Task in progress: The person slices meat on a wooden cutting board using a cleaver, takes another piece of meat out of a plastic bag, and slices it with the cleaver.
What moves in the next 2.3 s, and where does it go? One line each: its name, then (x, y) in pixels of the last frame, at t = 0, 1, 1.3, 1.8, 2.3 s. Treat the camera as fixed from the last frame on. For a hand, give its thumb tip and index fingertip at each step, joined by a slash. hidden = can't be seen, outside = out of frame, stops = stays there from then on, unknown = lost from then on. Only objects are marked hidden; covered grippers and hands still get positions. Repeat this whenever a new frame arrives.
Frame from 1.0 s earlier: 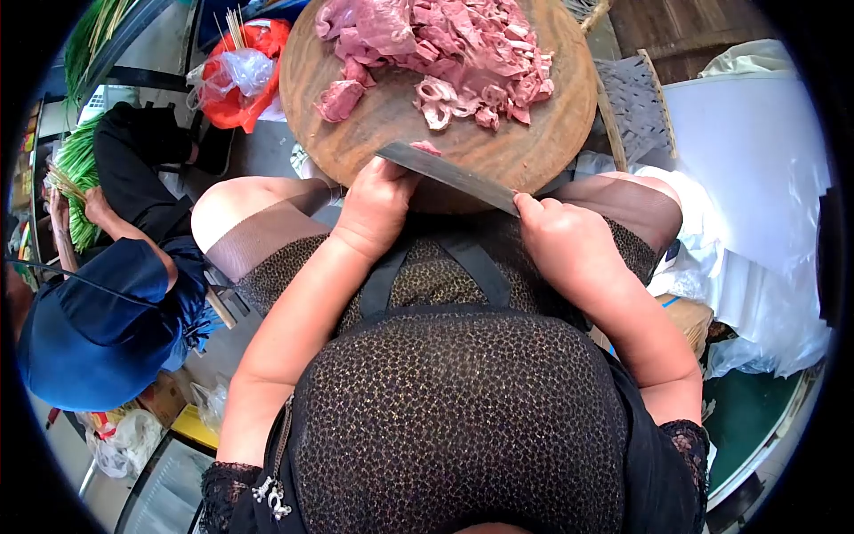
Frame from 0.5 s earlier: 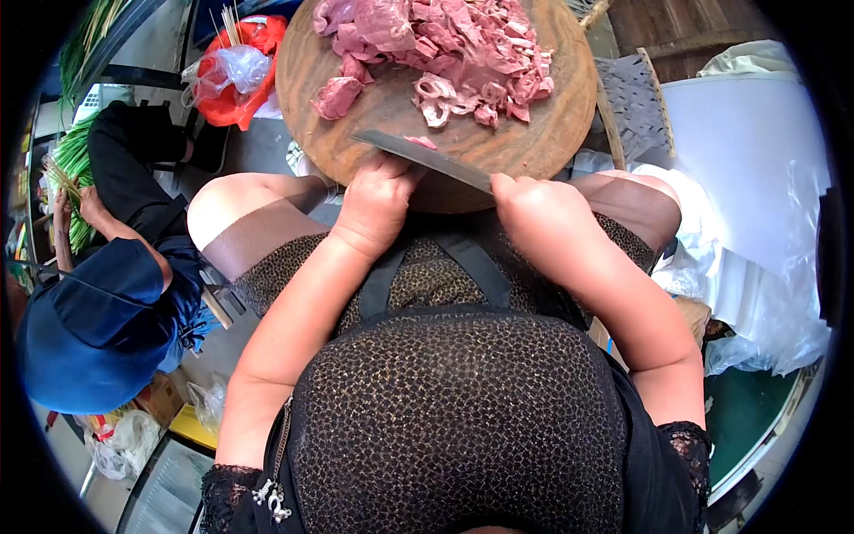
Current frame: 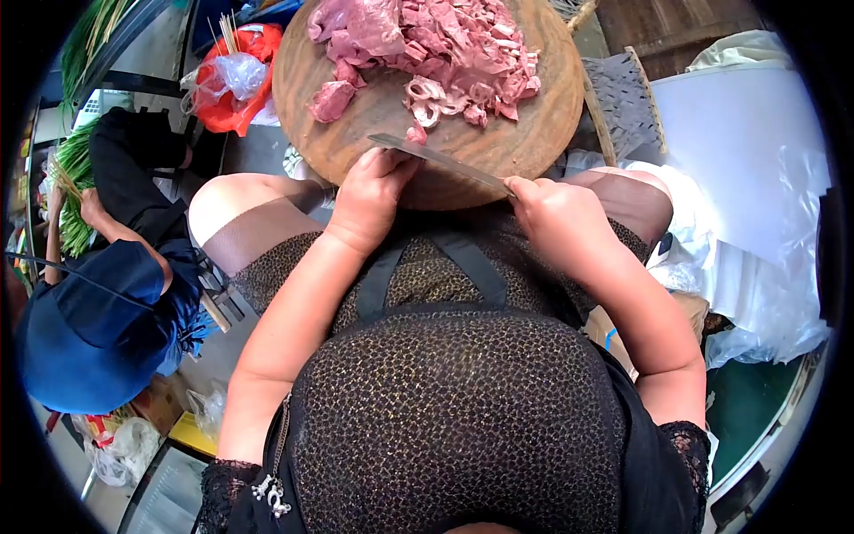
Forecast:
steel cleaver: (443, 162) (444, 174) (399, 150) (457, 177) (399, 154)
right hand: (521, 201)/(524, 198) (524, 216)/(520, 204) (473, 178)/(473, 174) (531, 217)/(533, 212) (479, 188)/(477, 189)

